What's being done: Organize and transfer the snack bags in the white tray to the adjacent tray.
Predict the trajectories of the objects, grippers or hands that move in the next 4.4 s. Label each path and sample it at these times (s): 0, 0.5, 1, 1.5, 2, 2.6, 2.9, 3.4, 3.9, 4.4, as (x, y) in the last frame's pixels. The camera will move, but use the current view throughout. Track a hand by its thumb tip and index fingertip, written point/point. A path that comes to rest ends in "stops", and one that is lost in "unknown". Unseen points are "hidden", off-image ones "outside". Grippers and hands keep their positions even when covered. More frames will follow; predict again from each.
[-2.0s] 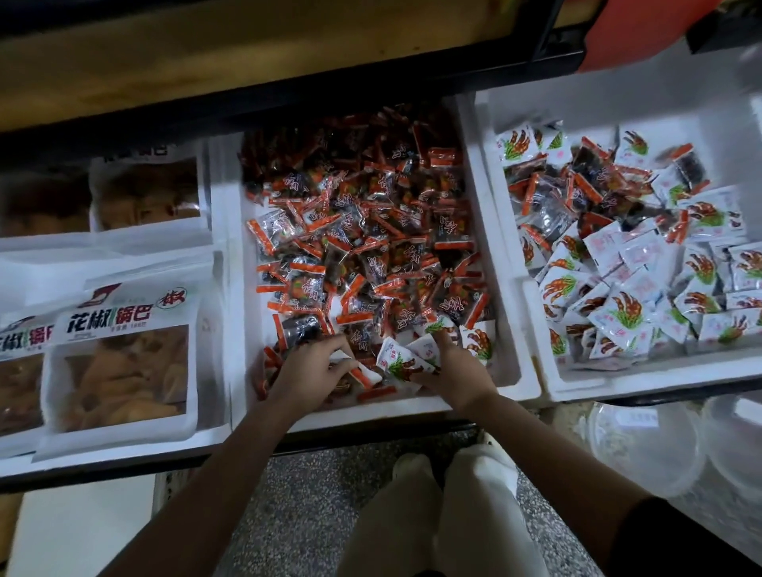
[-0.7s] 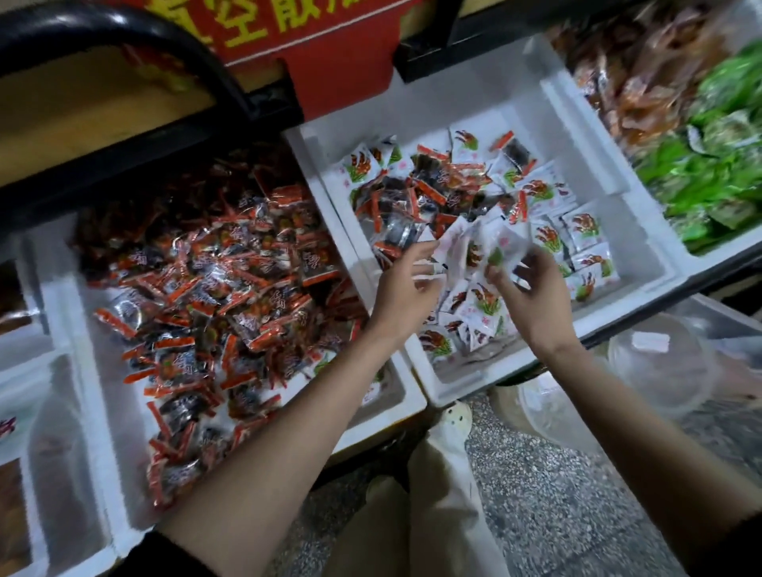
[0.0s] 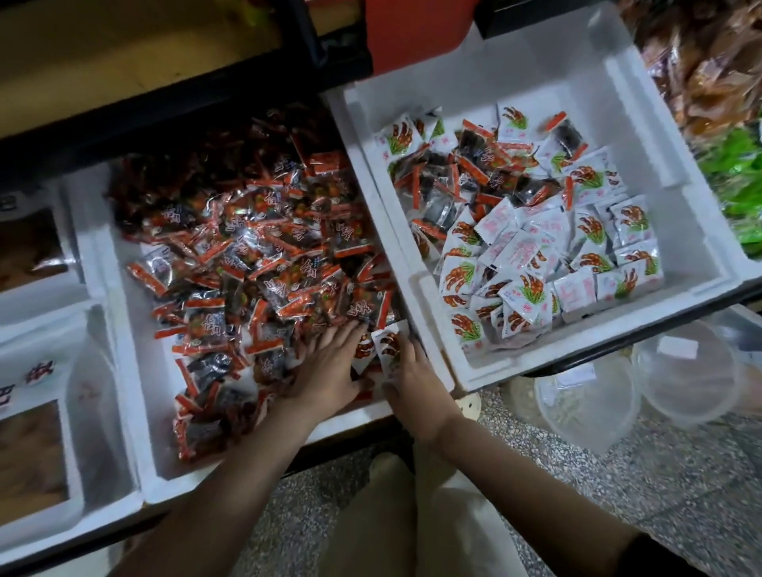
white snack packet: (362, 350) (335, 373) (331, 398) (396, 350) (498, 309) (545, 292) stops
white snack packet: (391, 347) (374, 365) (366, 382) (435, 309) (534, 261) hidden hidden hidden hidden hidden
bunch of dark orange-edged packets: (438, 208) (438, 208) (438, 208) (438, 208) (438, 208) (444, 196) (435, 189) (391, 200) (349, 263) (361, 253)
left hand: (369, 370)/(365, 314) (333, 385)/(340, 348) (340, 397)/(337, 373) (391, 359)/(381, 327) (491, 305)/(479, 286) (448, 222)/(424, 184) (449, 211)/(414, 173) (415, 212)/(388, 189) (363, 268)/(317, 247) (528, 266)/(512, 232)
right hand: (382, 377)/(396, 331) (386, 369)/(388, 320) (366, 380)/(371, 359) (429, 330)/(439, 309) (548, 258)/(546, 245) (485, 230)/(478, 193) (449, 208)/(455, 169) (447, 230)/(437, 193) (489, 282)/(482, 261) (575, 256)/(567, 259)

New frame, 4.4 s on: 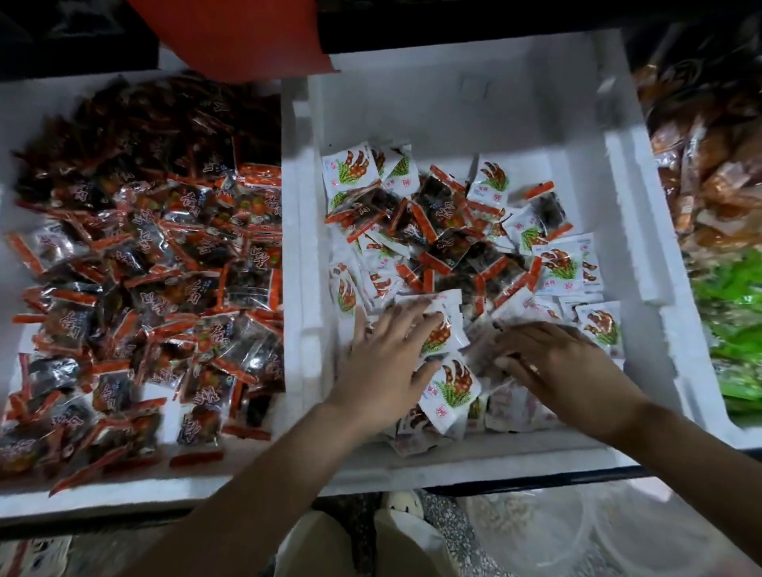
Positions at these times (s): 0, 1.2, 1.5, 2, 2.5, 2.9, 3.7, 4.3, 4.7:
dark orange-edged snack packet: hidden (454, 256) (455, 243) (246, 283) (190, 288) hidden hidden hidden hidden
dark orange-edged snack packet: hidden (491, 259) (521, 218) (307, 265) (231, 289) (231, 289) hidden hidden hidden
bunch of dark orange-edged packets: (363, 212) (363, 212) (363, 212) (363, 212) (363, 212) (365, 210) (370, 208) (349, 214) (342, 223)
dark orange-edged snack packet: hidden hidden hidden hidden hidden (410, 222) (439, 217) (408, 222) (397, 217)
left hand: (443, 355)/(442, 307) (476, 302)/(458, 304) (443, 250)/(442, 260) (229, 283)/(225, 288) (187, 296)/(178, 270) (348, 235)/(342, 199) (358, 211)/(363, 184) (332, 221)/(335, 197) (325, 234)/(322, 204)
right hand: (503, 359)/(501, 357) (507, 259)/(506, 253) (539, 231)/(544, 234) (336, 271)/(341, 274) (303, 298)/(304, 268) (398, 243)/(420, 208) (437, 225)/(440, 213) (403, 238)/(423, 213) (383, 226)/(400, 218)

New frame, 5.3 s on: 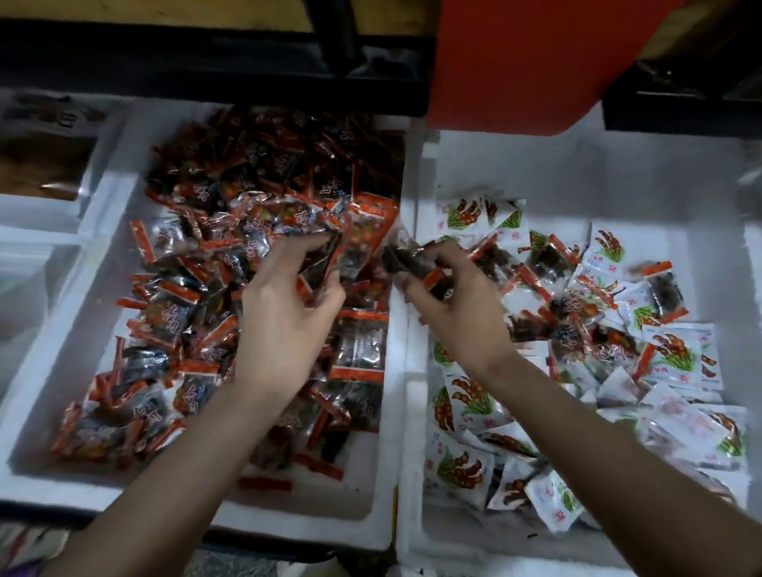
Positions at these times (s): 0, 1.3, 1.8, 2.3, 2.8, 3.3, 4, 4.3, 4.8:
dark orange-edged snack packet: hidden (529, 349) (529, 349) (537, 345) (584, 346) (494, 305) (312, 295) hidden hidden
dark orange-edged snack packet: hidden (568, 337) (568, 337) (567, 341) (618, 350) (560, 344) (358, 289) (379, 297) (379, 297)
left hand: (328, 270)/(320, 235) (511, 427)/(517, 377) (569, 480)/(563, 415) (544, 339)/(534, 312) (594, 347)/(585, 325) (456, 287)/(465, 307) (311, 298)/(283, 263) (360, 305)/(368, 270) (543, 293)/(543, 249)
right hand: (398, 272)/(414, 268) (531, 452)/(529, 368) (588, 481)/(578, 423) (554, 351)/(555, 299) (595, 370)/(611, 341) (548, 338)/(548, 329) (361, 305)/(370, 253) (415, 328)/(410, 287) (616, 349)/(635, 309)

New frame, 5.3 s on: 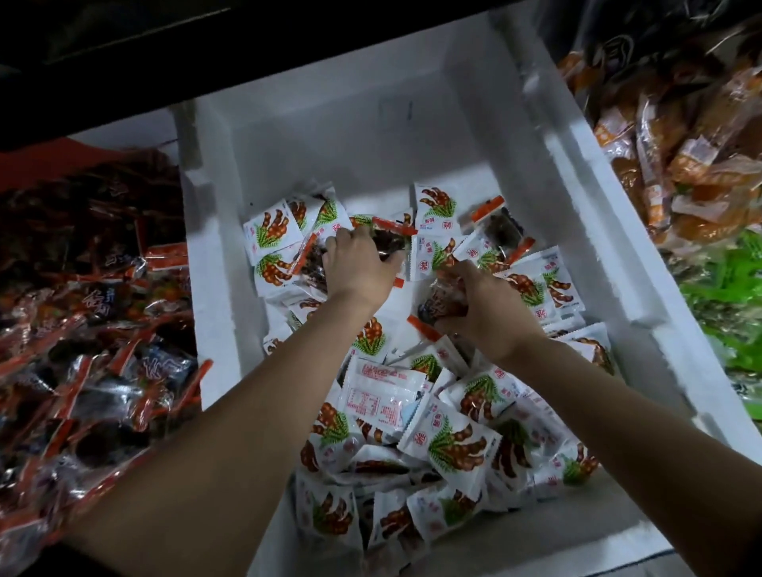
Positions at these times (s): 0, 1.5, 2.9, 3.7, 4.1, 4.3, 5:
bunch of dark orange-edged packets: (363, 247) (262, 262) hidden hidden hidden hidden hidden
dark orange-edged snack packet: (443, 303) (342, 288) hidden hidden hidden hidden hidden
dark orange-edged snack packet: (467, 321) (467, 321) (467, 321) (494, 312) (497, 315) (457, 284) (413, 307)
dark orange-edged snack packet: (501, 230) (501, 230) (501, 230) (497, 225) (511, 235) (544, 232) (445, 320)
left hand: (399, 243)/(366, 229) (270, 288)/(237, 251) (298, 380)/(310, 354) (496, 325)/(489, 280) (501, 328)/(486, 321) (453, 274)/(454, 271) (451, 309)/(429, 286)
right hand: (435, 320)/(444, 270) (328, 290)/(347, 293) (438, 350)/(438, 312) (488, 235)/(510, 201) (489, 242)/(510, 221) (534, 246)/(545, 214) (493, 472)/(485, 374)

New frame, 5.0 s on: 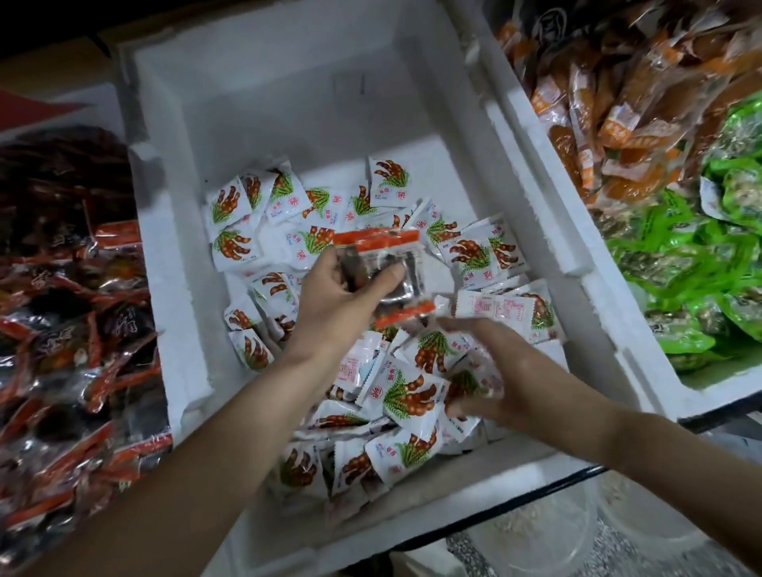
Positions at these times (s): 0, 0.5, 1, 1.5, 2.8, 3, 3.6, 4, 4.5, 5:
dark orange-edged snack packet: (361, 264) (313, 260) (209, 268) (128, 301) outside outside outside outside hidden hidden
dark orange-edged snack packet: (393, 277) (348, 269) (290, 277) (255, 290) (74, 422) (26, 490) outside outside hidden hidden
left hand: (399, 266)/(378, 247) (351, 257)/(331, 243) (293, 264)/(265, 258) (257, 276)/(230, 273) (114, 383)/(85, 371) (80, 448)/(51, 448) outside outside outside (91, 491)/(100, 469)
right hand: (441, 411)/(430, 322) (437, 290)/(418, 253) (397, 450)/(331, 418) (392, 312)/(365, 270) (324, 361)/(303, 331) (218, 440)/(197, 409) (30, 517)/(23, 394) outside/(6, 409) (8, 443)/(33, 357) (187, 537)/(174, 494)

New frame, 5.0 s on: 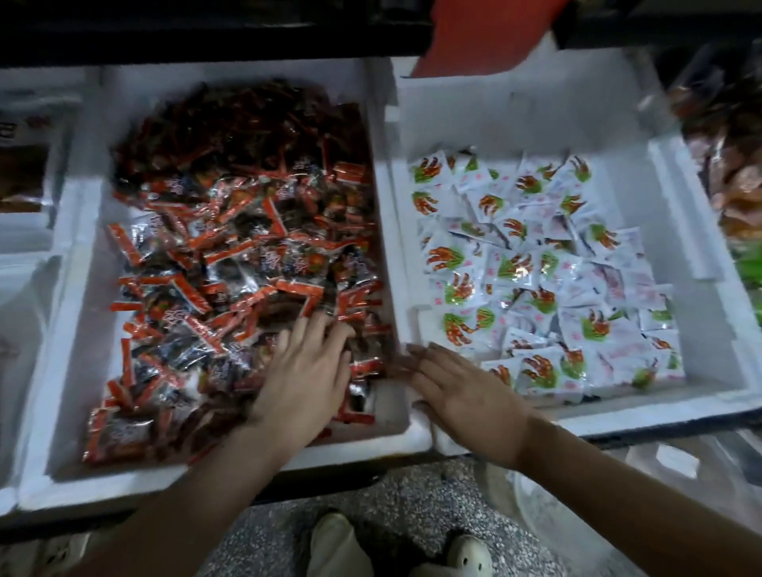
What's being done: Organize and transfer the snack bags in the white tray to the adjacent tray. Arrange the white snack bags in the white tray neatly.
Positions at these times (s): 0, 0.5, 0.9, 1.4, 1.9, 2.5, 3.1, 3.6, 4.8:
large rice cracker bag: (18, 363) (18, 363) (18, 363) (18, 363) outside outside outside outside outside
left hand: (340, 351)/(343, 338) (367, 473)/(364, 417) (178, 518)/(165, 474) outside outside outside outside outside outside
right hand: (418, 397)/(400, 368) (522, 427)/(503, 392) (391, 353)/(371, 326) outside outside outside (7, 374)/outside outside outside

